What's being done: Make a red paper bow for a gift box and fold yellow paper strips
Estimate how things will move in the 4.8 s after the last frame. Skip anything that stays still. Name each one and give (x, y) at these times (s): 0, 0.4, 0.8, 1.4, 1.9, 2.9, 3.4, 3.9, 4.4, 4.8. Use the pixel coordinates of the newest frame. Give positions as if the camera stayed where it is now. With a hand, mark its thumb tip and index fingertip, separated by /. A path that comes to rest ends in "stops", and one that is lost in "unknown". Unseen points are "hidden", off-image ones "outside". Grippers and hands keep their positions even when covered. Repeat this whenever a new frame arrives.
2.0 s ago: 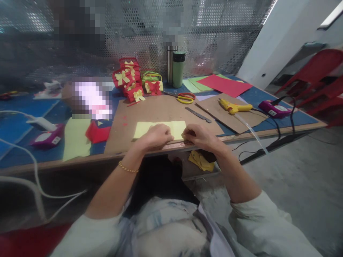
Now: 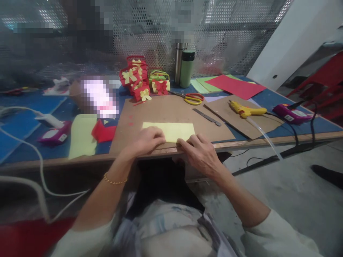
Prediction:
left hand: (164, 140)/(161, 144) (163, 140)/(160, 144) (163, 141)/(159, 143) (164, 141)/(158, 143) (163, 142)/(157, 141) (156, 140)/(151, 144) (152, 138)/(145, 142) (151, 139)/(145, 142) (149, 139)/(145, 143) (147, 140)/(144, 142)
right hand: (184, 146)/(178, 143) (181, 149)/(175, 145) (183, 148)/(174, 143) (183, 147)/(174, 144) (183, 148)/(174, 144) (170, 149)/(169, 145) stops

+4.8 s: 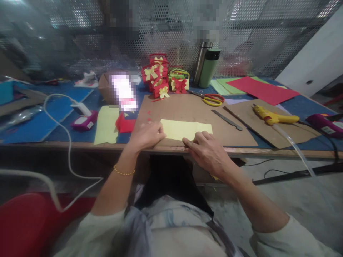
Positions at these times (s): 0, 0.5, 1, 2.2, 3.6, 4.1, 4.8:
left hand: (163, 135)/(160, 137) (157, 134)/(156, 135) (155, 134)/(160, 134) (160, 145)/(168, 135) (163, 149)/(169, 136) (163, 149)/(174, 135) (165, 149)/(174, 136)
right hand: (187, 147)/(184, 143) (187, 147)/(183, 142) (187, 147)/(184, 142) (186, 147)/(184, 142) (176, 149)/(176, 141) (178, 147)/(181, 143) (190, 146)/(194, 148)

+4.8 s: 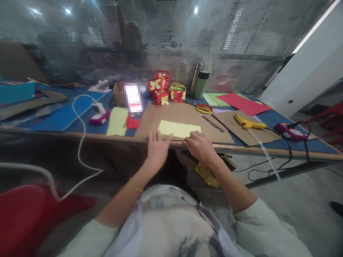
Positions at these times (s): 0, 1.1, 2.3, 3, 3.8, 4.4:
left hand: (163, 143)/(171, 134) (163, 143)/(170, 134) (185, 144)/(191, 137) (185, 147)/(190, 138) (169, 141)/(163, 137) (170, 144)/(162, 135)
right hand: (183, 141)/(187, 144) (192, 143)/(194, 141) (194, 142)/(195, 144) (194, 148)/(192, 139) (192, 143)/(192, 141) (186, 142)/(192, 138)

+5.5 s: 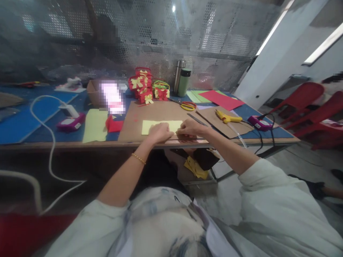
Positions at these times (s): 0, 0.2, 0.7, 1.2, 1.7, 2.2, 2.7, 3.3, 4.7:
left hand: (171, 134)/(168, 135) (171, 134)/(168, 135) (171, 134)/(168, 135) (170, 134)/(167, 135) (170, 134)/(167, 135) (166, 133)/(166, 135) (161, 133)/(162, 134) stops
right hand: (177, 134)/(185, 136) (177, 134)/(185, 136) (178, 135)/(186, 136) (184, 135)/(191, 136) (178, 131)/(183, 133) (176, 134)/(179, 134) stops

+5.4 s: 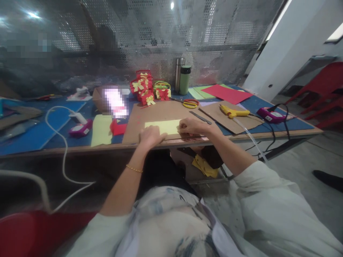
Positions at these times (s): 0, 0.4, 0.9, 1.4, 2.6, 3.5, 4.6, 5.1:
left hand: (164, 134)/(159, 138) (158, 136)/(157, 139) (154, 137)/(154, 138) (150, 137)/(150, 138) (156, 145)/(153, 136) (160, 150)/(161, 133) (173, 145)/(171, 136) (173, 146)/(173, 135)
right hand: (179, 132)/(181, 133) (179, 132)/(181, 133) (180, 132)/(182, 133) (180, 132)/(182, 133) (181, 132)/(182, 133) (172, 140)/(174, 139) (180, 142)/(179, 141) (182, 139)/(180, 140)

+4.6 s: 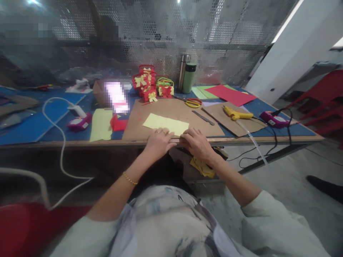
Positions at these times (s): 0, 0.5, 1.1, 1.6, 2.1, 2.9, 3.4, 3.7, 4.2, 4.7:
right hand: (181, 142)/(180, 140) (183, 139)/(181, 140) (182, 134)/(183, 136) (183, 135)/(182, 137) (182, 130)/(185, 133) (178, 128)/(179, 129) (180, 128)/(178, 129) stops

